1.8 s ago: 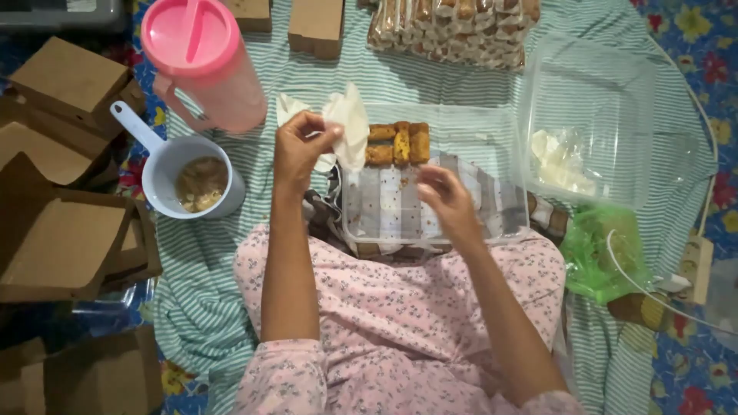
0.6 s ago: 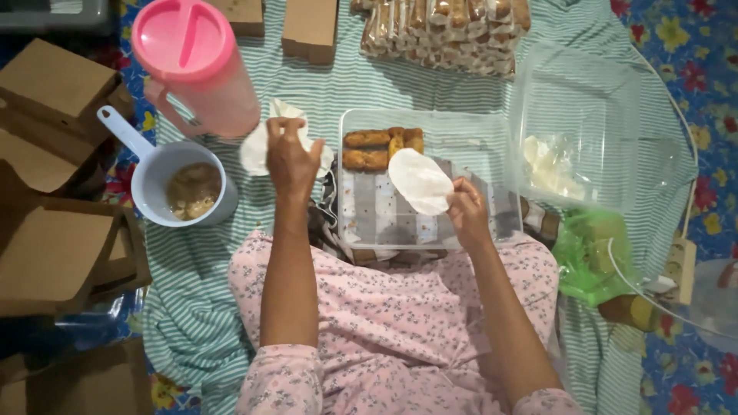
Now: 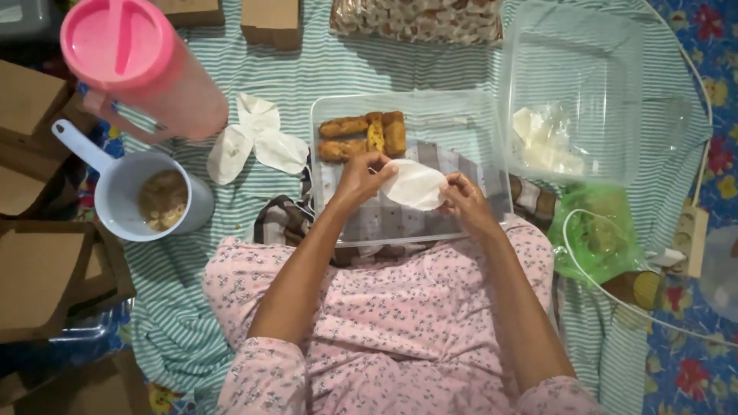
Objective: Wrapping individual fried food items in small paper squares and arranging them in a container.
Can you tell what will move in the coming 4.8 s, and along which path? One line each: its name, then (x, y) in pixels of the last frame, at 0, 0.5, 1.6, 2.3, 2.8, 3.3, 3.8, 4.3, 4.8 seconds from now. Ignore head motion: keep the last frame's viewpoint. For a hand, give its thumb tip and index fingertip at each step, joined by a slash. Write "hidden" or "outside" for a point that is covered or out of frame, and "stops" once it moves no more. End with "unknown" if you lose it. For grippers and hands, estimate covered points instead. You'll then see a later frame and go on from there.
golden fried roll: (394, 134) (394, 134) (394, 134) (392, 135) (401, 154) (402, 161) (417, 181) (415, 194) (415, 195)
left hand: (394, 169)/(392, 167) (398, 181)/(394, 177) (367, 164)/(360, 161) (386, 184)/(384, 185) (388, 183)/(387, 184) (389, 188)/(392, 199) (393, 202)/(399, 209) (396, 211)/(398, 213) (391, 207)/(391, 208)
right hand: (441, 188)/(441, 181) (444, 195)/(451, 179) (404, 165)/(407, 122) (404, 140)/(401, 121) (419, 149)/(422, 147) (421, 152)/(418, 147) (438, 179)/(440, 171) (441, 198)/(437, 187) (445, 197)/(443, 182)

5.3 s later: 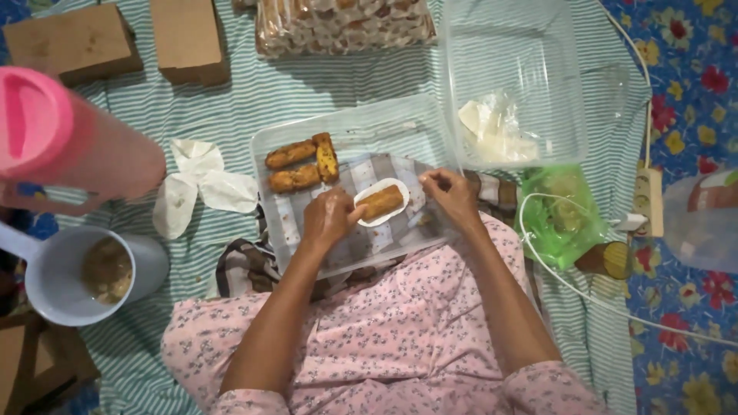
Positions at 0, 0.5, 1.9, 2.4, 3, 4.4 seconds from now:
small clear plastic bag: hidden hidden (546, 90) (541, 94) (481, 126) (387, 156)
bunch of clear plastic bags: (500, 127) (507, 122) (548, 98) (547, 100) (523, 115) (511, 126)
left hand: (361, 210)/(351, 214) (351, 204)/(345, 204) (347, 203)/(346, 198) (428, 146)/(419, 140) (446, 131)/(443, 132) (352, 159)/(351, 157)
right hand: (423, 183)/(422, 178) (490, 152)/(492, 137) (561, 102)/(563, 105) (568, 107)/(571, 109) (542, 114)/(544, 117) (548, 113)/(556, 111)

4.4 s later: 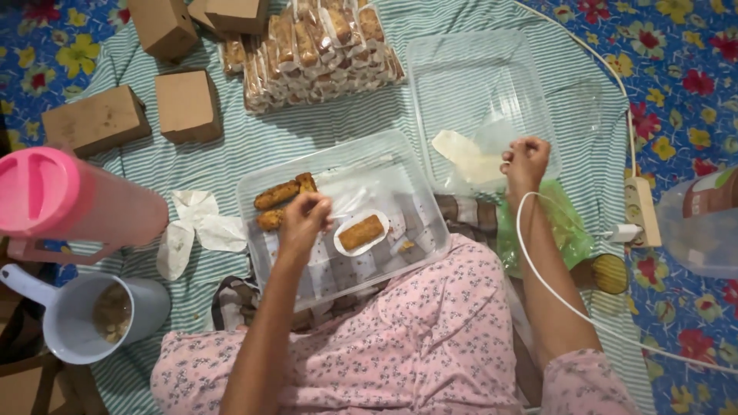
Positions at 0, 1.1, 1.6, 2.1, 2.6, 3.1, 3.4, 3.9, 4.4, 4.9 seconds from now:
small clear plastic bag: (360, 196) (308, 271) (318, 278) (329, 274) (322, 256) (326, 258) (311, 264) (311, 268) (322, 255) (315, 258)
bunch of clear plastic bags: (487, 156) (464, 180) stops
left hand: (326, 202)/(326, 199) (304, 256)/(302, 251) (303, 260)/(303, 258) (308, 258)/(308, 259) (292, 245)/(294, 252) (293, 242)/(299, 239) (313, 256)/(304, 239) (296, 242)/(294, 246) (278, 232)/(282, 243) (256, 225)/(268, 236)
right hand: (520, 141)/(528, 138) (309, 253)/(311, 245) (332, 260)/(336, 258) (351, 254)/(357, 254) (336, 271)/(345, 235) (345, 240)/(343, 233) (317, 252)/(324, 252) (318, 258)/(324, 256) (366, 251)/(366, 248) (372, 261)/(358, 246)

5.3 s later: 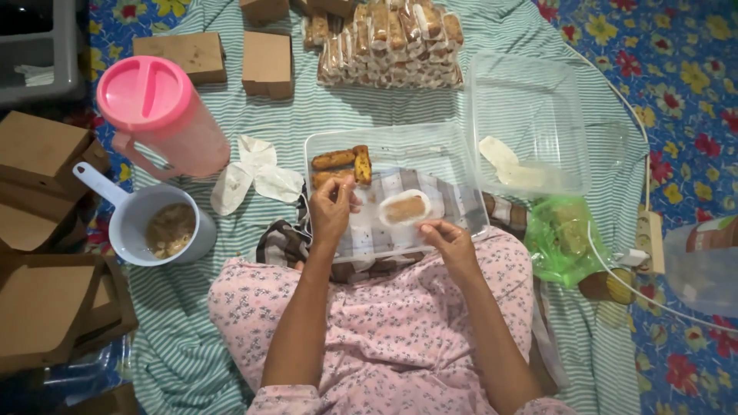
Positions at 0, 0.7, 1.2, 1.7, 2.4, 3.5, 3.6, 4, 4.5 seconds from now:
small clear plastic bag: (389, 216) (397, 210) (403, 208) (403, 212) (414, 226) (411, 232) stops
left hand: (349, 178)/(354, 188) (365, 183)/(367, 185) (378, 193)/(374, 202) (380, 189)/(357, 167) (400, 209)/(402, 211) (418, 219)/(406, 231) (416, 225)/(402, 232) (415, 229)/(397, 228) (406, 214)/(403, 222)
right hand: (424, 229)/(419, 228) (428, 221)/(423, 224) (439, 214)/(432, 226) (429, 213)/(432, 231) (433, 210)/(445, 205) (427, 215)/(426, 204) (426, 217)/(427, 198) (420, 222)/(417, 207) (424, 217)/(422, 215)

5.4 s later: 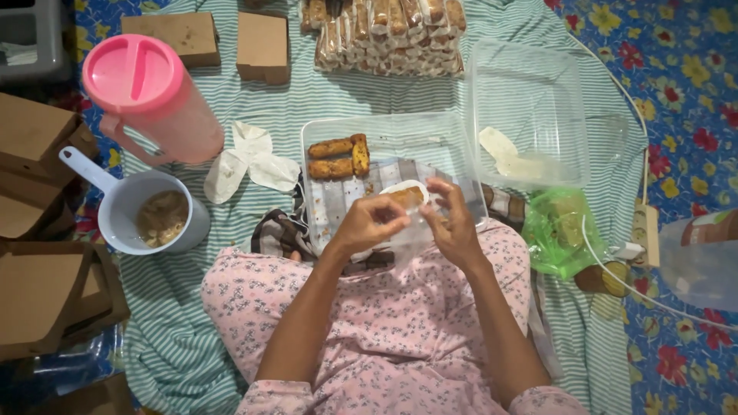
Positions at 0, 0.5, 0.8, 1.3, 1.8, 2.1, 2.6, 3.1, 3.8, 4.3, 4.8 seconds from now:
small clear plastic bag: (411, 231) (405, 215) (405, 220) (416, 246) (415, 235) (416, 227) (423, 221) (436, 214) (445, 206) stops
left hand: (408, 226)/(405, 218) (391, 191)/(394, 193) (404, 198)/(406, 199) (403, 213)/(396, 211) (393, 207)/(390, 204) (398, 218)/(396, 208) (402, 224)/(399, 210) (405, 219)/(407, 193) (396, 216)/(407, 203) (407, 222)/(410, 200) (410, 221)/(405, 191)
right hand: (421, 206)/(428, 183) (383, 249)/(417, 186) (390, 247)/(414, 193) (412, 225)/(394, 211) (432, 241)/(426, 218) (439, 223)/(442, 205) (447, 212)/(450, 198) (464, 199)/(473, 180) (456, 194)/(446, 174) (467, 202)/(449, 179) (479, 225)/(456, 184)

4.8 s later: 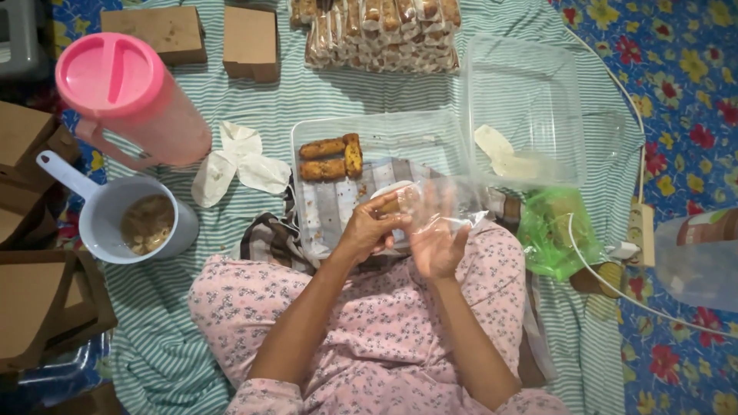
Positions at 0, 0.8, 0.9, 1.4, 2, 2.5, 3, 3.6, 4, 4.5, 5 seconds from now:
single oval white paper liner: (394, 196) (394, 196) (394, 196) (394, 196) (394, 196) (403, 201) (409, 198) (411, 198) (409, 200) (420, 195) (429, 231)
golden fried roll: (395, 201) (395, 201) (395, 201) (395, 201) (395, 201) (403, 199) (409, 197) (410, 197) (409, 199) (419, 194) (425, 233)
small clear plastic bag: (443, 207) (446, 200) (447, 201) (444, 205) (465, 212) (479, 214) (480, 214) (483, 211) (486, 211) (488, 205) (477, 200)
left hand: (404, 220)/(399, 189) (419, 224)/(418, 209) (418, 224)/(417, 200) (418, 230)/(422, 205) (390, 208)/(379, 179) (394, 228)/(386, 187) (396, 219)/(394, 200) (398, 217)/(395, 204) (398, 216)/(394, 203) (404, 215)/(400, 196) (417, 249)/(415, 230)
right hand: (474, 224)/(450, 182) (448, 197)/(443, 178) (448, 197)/(442, 176) (447, 198)/(440, 183) (474, 199)/(465, 189) (489, 205)/(478, 193) (490, 207)/(479, 194) (490, 206)/(478, 193) (496, 205)/(480, 192) (498, 199)/(479, 185) (485, 197)/(457, 183)

